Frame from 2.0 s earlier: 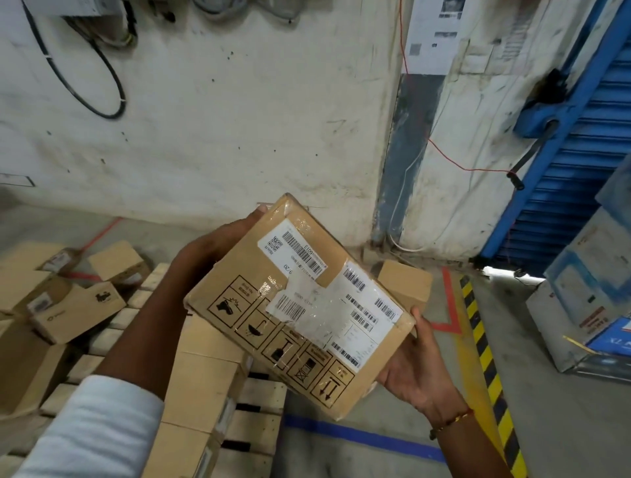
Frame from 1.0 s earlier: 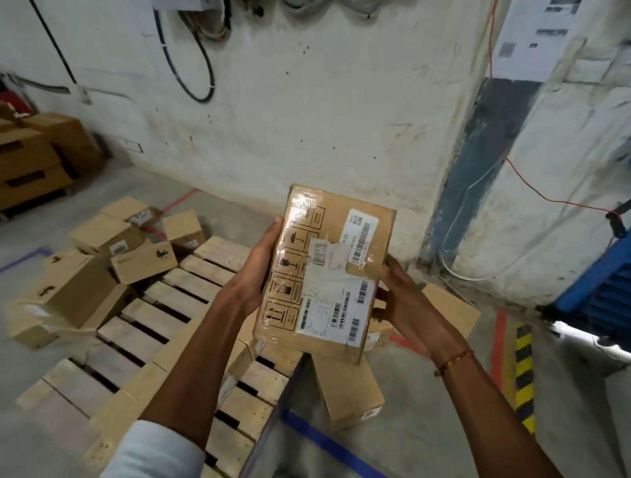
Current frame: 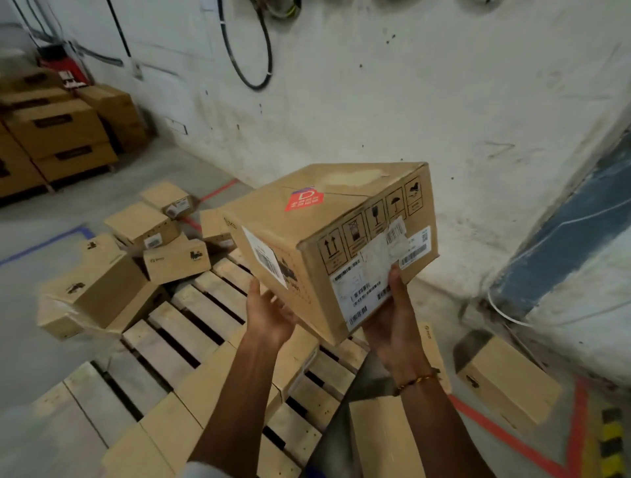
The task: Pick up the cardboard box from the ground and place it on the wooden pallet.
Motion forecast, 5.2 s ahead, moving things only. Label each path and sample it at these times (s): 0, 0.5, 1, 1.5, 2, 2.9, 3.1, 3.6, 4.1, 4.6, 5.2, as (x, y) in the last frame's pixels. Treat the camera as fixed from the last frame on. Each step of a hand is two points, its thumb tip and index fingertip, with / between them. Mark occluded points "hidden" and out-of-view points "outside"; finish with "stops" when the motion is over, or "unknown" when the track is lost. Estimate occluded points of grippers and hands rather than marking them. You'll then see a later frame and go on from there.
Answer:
cardboard box with red D sticker: (330, 246) (313, 249) (299, 251) (302, 270) (327, 296) (315, 313) (314, 315) (310, 315) (307, 315) (293, 308) (292, 301)

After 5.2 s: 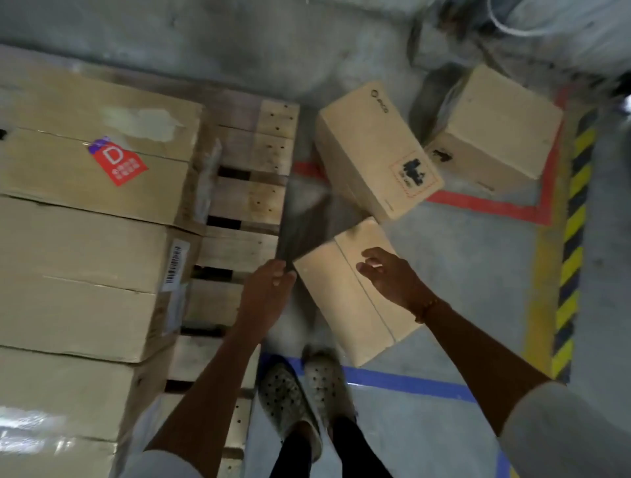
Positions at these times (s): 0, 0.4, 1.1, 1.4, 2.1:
taped cardboard box with white labels: (357, 293) (358, 289) (430, 329) (607, 409) hidden
left hand: (296, 272)/(284, 266) (315, 276)/(319, 281) (420, 350)/(376, 344) unknown
right hand: (357, 268)/(360, 260) (381, 258)/(393, 246) (577, 358)/(532, 353) outside unknown

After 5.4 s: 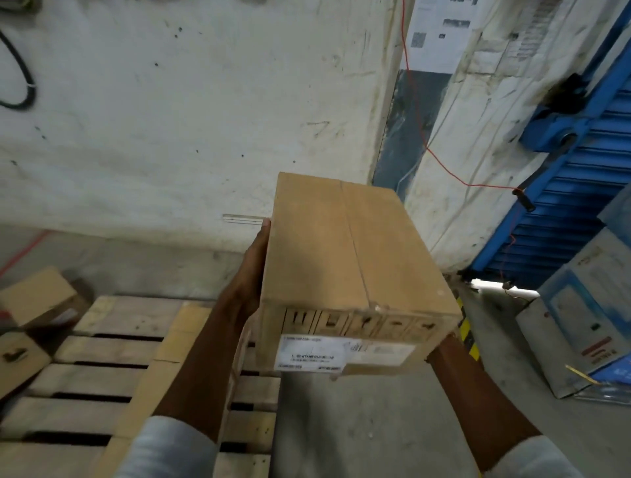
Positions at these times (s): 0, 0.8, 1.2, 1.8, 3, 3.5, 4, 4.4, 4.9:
taped cardboard box with white labels: hidden hidden (261, 280) (206, 309) (200, 313) (200, 313) (198, 318) (196, 319) (212, 336)

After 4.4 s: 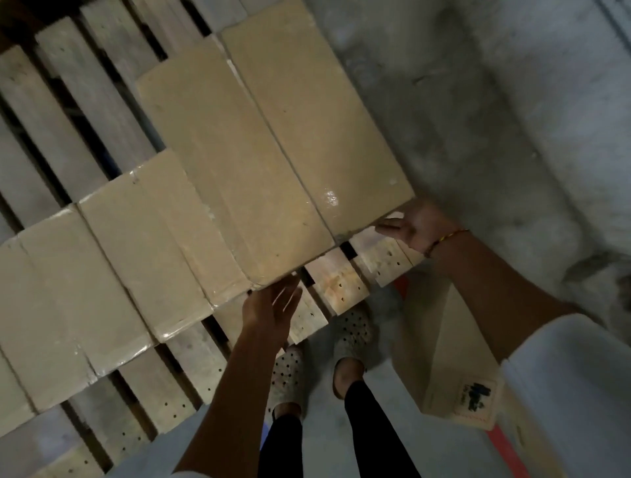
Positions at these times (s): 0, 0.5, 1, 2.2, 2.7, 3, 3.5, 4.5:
taped cardboard box with white labels: (276, 148) (275, 211) stops
PICO cardboard box: (449, 360) (449, 360) (438, 326) hidden hidden hidden hidden hidden
left hand: (275, 279)/(283, 276) (386, 317)/(392, 319) (476, 300)/(460, 276) unknown
right hand: (390, 191)/(378, 191) (492, 353)/(487, 347) (492, 383)/(491, 378) unknown

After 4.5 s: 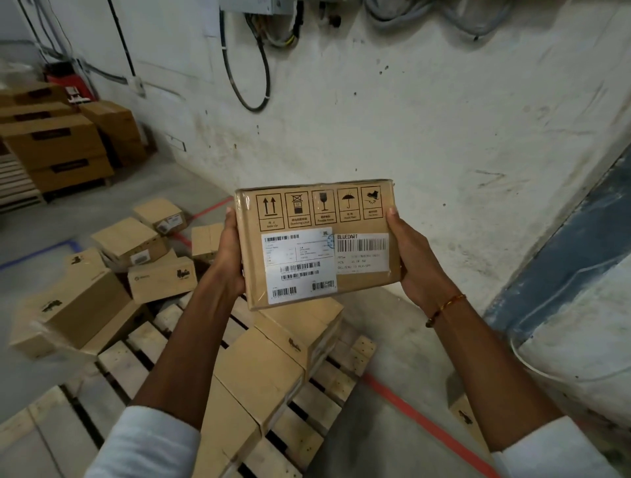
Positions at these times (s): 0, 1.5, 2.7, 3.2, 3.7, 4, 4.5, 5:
PICO cardboard box: (317, 242) (248, 320) (250, 380) (250, 377) (243, 379) (238, 386) stops
PICO cardboard box with barcode labels: (468, 416) (468, 416) (468, 416) (468, 416) (468, 416) (468, 416) (468, 416) (508, 409)
left hand: (237, 208)/(279, 222) (212, 342)/(198, 326) (237, 370)/(222, 368) (241, 366)/(230, 368) (245, 364)/(228, 368) (267, 357)/(259, 348) (397, 354)/(394, 356) (476, 389)/(466, 385)
right hand: (395, 206)/(369, 215) (284, 290)/(281, 298) (274, 347)/(271, 334) (294, 349)/(311, 340) (295, 351)/(311, 341) (314, 349)/(316, 345) (441, 393)/(441, 399) (521, 439)/(538, 456)

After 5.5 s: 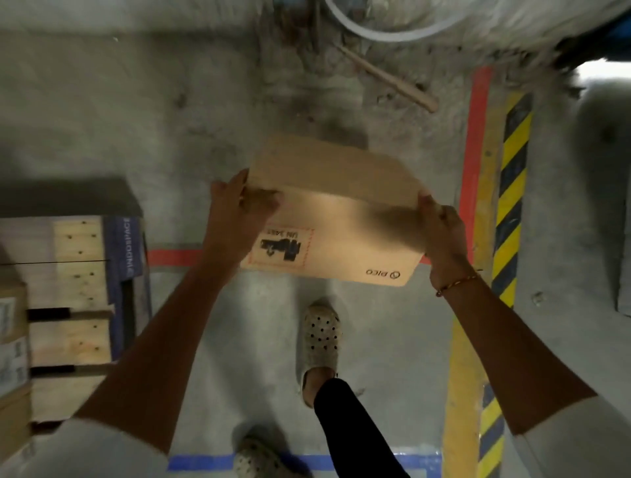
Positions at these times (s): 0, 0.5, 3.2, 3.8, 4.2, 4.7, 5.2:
PICO cardboard box with barcode labels: (335, 212) outside hidden hidden hidden hidden hidden

